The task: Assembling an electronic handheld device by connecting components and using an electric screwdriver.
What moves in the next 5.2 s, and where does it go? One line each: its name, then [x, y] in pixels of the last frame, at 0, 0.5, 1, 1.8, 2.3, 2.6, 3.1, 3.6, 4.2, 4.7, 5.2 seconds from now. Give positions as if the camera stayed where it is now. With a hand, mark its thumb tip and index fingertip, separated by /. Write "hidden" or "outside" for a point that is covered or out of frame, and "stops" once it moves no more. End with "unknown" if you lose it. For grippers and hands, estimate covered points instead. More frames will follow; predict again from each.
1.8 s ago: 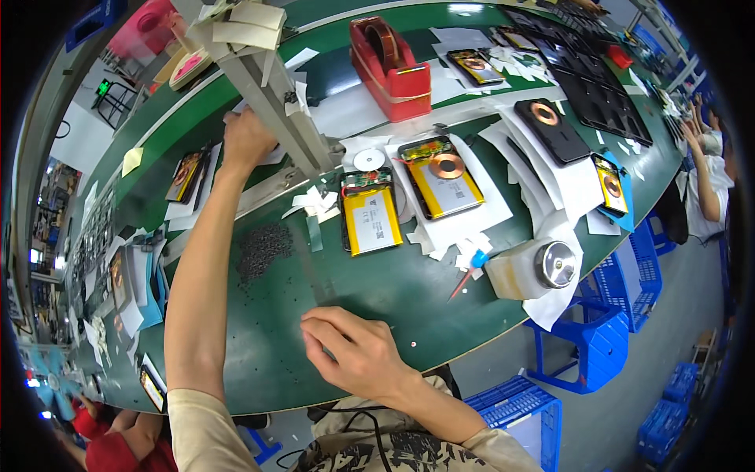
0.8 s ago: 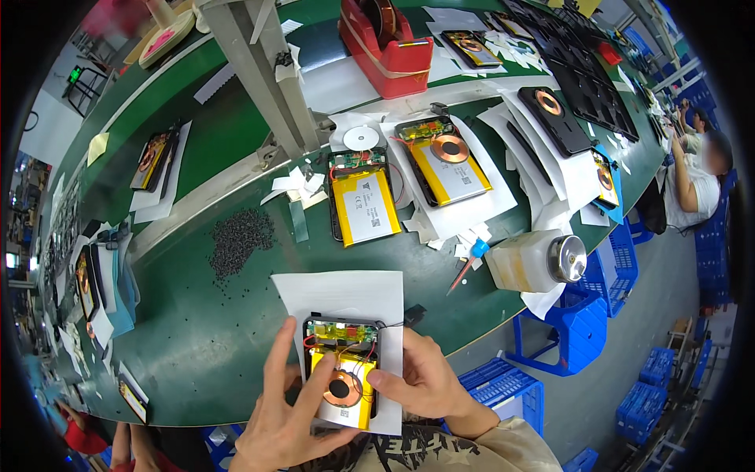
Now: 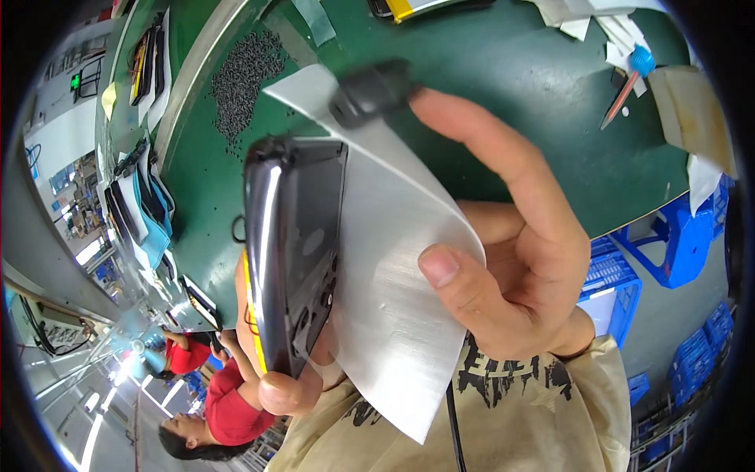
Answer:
open black handheld device: [295, 254] [399, 230] [431, 219] [439, 236] [449, 233] [442, 234] [416, 228] [459, 209] [425, 183] [448, 187] [465, 191]
white paper sheet: [389, 260] [453, 209] [344, 181] stops
black electric screwdriver: hidden hidden hidden hidden hidden [650, 421] [675, 287] [686, 256] [719, 249] [675, 350] [610, 347]
silver battery with yellow tape: [251, 301] [394, 267] [416, 272] [395, 139] [427, 115] [438, 111] [463, 101] [488, 86] [386, 97] [370, 78] [370, 78]
circuit board with white button pads: hidden hidden hidden [442, 266] [445, 255] [436, 251] [415, 254] [449, 243] hidden hidden [476, 227]
left hand: [300, 356]/[283, 223] [450, 313]/[372, 202] [412, 317]/[398, 249] [412, 273]/[400, 250] [407, 261]/[396, 204] [397, 259]/[381, 200] [414, 244]/[408, 210] [480, 228]/[507, 190] [362, 258]/[361, 238] [363, 278]/[361, 269] [434, 302]/[438, 280]
right hand: [425, 260]/[438, 106] [488, 229]/[498, 128] [510, 353]/[513, 337] [510, 265]/[516, 236] unknown

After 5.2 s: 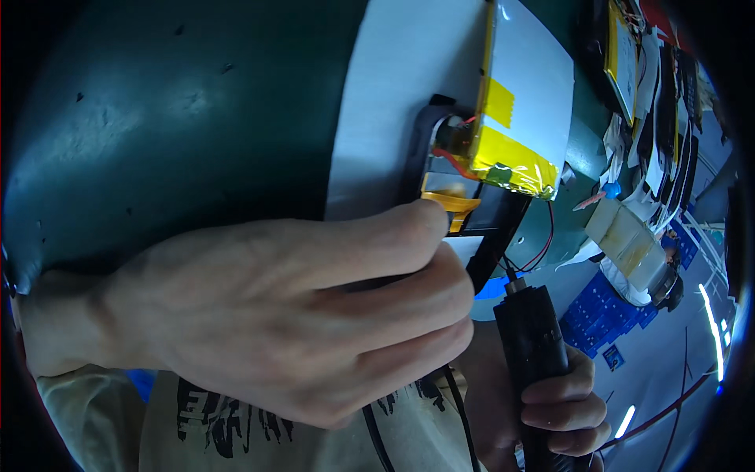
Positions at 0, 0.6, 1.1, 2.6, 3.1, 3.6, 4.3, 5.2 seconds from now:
open black handheld device: [472, 206] [489, 225] [497, 204] [499, 204] [489, 198] [485, 191] [452, 193] [469, 211]
black electric screwdriver: [539, 366] [567, 386] [607, 359] [585, 373] [575, 363] [594, 350] [614, 402] [523, 397]
left hand: [371, 315]/[396, 294] [361, 338]/[395, 308] [359, 319]/[396, 296] [377, 330]/[397, 300] [365, 326]/[393, 295] [354, 326]/[388, 297] [361, 328]/[384, 312] [396, 318]/[412, 298]

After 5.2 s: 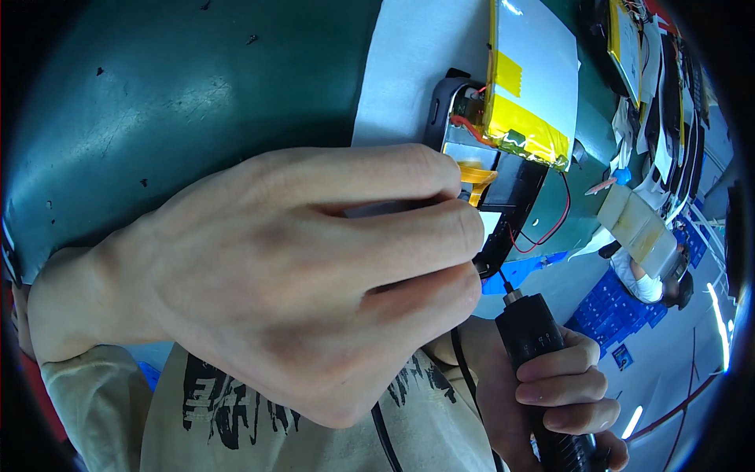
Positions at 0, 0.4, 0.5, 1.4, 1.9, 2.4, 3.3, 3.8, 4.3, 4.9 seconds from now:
open black handheld device: [486, 179] [486, 186] [489, 188] [496, 205] [496, 205] [476, 194] [504, 192] [490, 192] [492, 205] [492, 205]
black electric screwdriver: [546, 378] [562, 375] [564, 377] [562, 384] [534, 400] [487, 387] [485, 398] [502, 424] [500, 385] [501, 381]
circuit board with white button pads: [490, 224] [492, 228] [493, 228] [483, 256] [483, 256] [484, 232] [500, 233] [488, 231] stops
left hand: [417, 293]/[435, 269] [420, 300]/[437, 274] [426, 305]/[437, 280] [247, 34]/outside [269, 140]/[316, 3] [396, 270]/[435, 240] [406, 274]/[414, 256] [412, 308]/[404, 304] [322, 308]/[386, 293] [313, 323]/[355, 301]
right hand: outside/[638, 467] outside/[652, 451] outside/[650, 448] outside/[638, 447] outside/[604, 467] outside outside unknown

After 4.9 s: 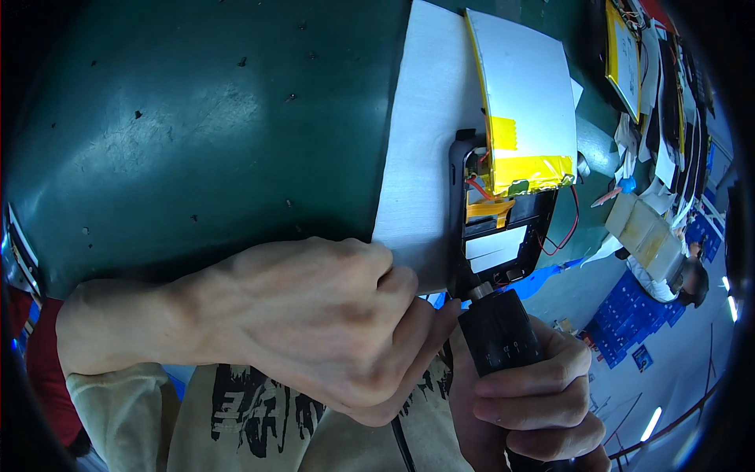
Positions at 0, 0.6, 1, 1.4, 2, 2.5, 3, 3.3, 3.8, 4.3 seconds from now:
open black handheld device: [500, 217] [500, 217] [500, 217] [500, 217] [500, 217] [500, 217] [481, 202] [464, 190] stops
black electric screwdriver: [513, 366] [514, 356] [561, 356] [558, 389] [524, 423] hidden hidden hidden hidden hidden
circuit board with white button pads: [495, 248] [495, 248] [495, 248] [495, 248] [495, 248] [495, 248] [486, 230] [463, 215] stops
left hand: [346, 329]/[383, 306] [349, 325]/[364, 308] [379, 320]/[395, 295] [429, 276]/[450, 248] [297, 31]/outside outside [438, 297]/[464, 249] [429, 261]/[446, 216] [400, 274]/[448, 237] [398, 265]/[451, 229]
right hand: outside/[569, 463] outside unknown

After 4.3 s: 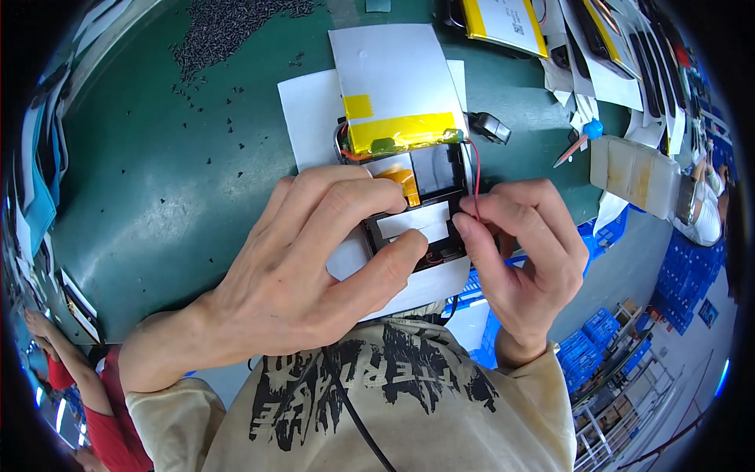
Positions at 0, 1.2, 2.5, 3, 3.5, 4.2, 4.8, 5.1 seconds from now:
open black handheld device: [419, 198] [415, 203] [413, 209] [409, 207] [414, 232] stops
circuit board with white button pads: [416, 224] [408, 229] [418, 236] [415, 230] [391, 174] [392, 161] stops
left hand: [375, 279]/[397, 238] [379, 277]/[418, 228] [379, 280]/[395, 240] [381, 279]/[401, 226] [339, 200]/[344, 142] [336, 196]/[348, 114] [329, 191]/[342, 113] [327, 200]/[345, 112]
right hand: [459, 224]/[477, 199] [452, 205]/[460, 194] [440, 211]/[459, 211] [438, 194]/[458, 218] [453, 202]/[448, 177] [446, 185]/[449, 164] [450, 192]/[455, 163] [451, 193]/[458, 168]

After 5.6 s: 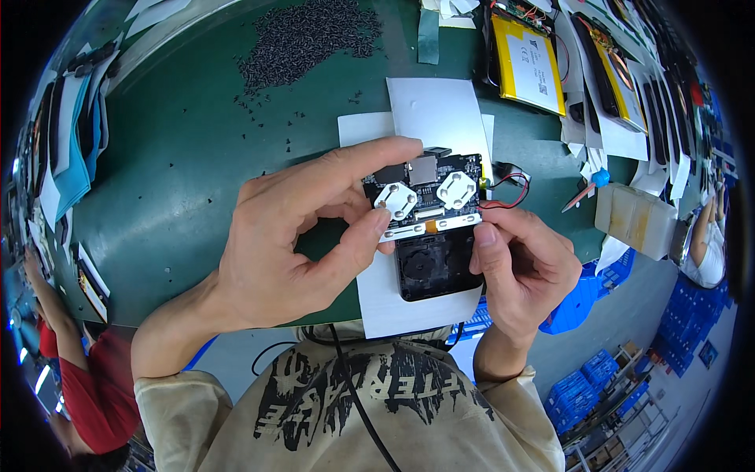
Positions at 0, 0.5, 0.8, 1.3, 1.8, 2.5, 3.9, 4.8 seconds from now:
circuit board with white button pads: [426, 195] [427, 198] [428, 196] [428, 197] [434, 204] [438, 206] stops
left hand: [365, 215]/[397, 144] [364, 219]/[396, 149] [366, 219]/[398, 150] [371, 214]/[398, 144] [374, 223]/[406, 163] [382, 226]/[417, 166] [387, 256]/[418, 160] [393, 259]/[427, 165]
right hand: [469, 227]/[478, 204] [470, 227]/[479, 206] [469, 224]/[480, 204] [471, 225]/[481, 201] [478, 219]/[493, 200] [497, 215]/[502, 201] [475, 222]/[496, 206] [473, 220]/[491, 200]

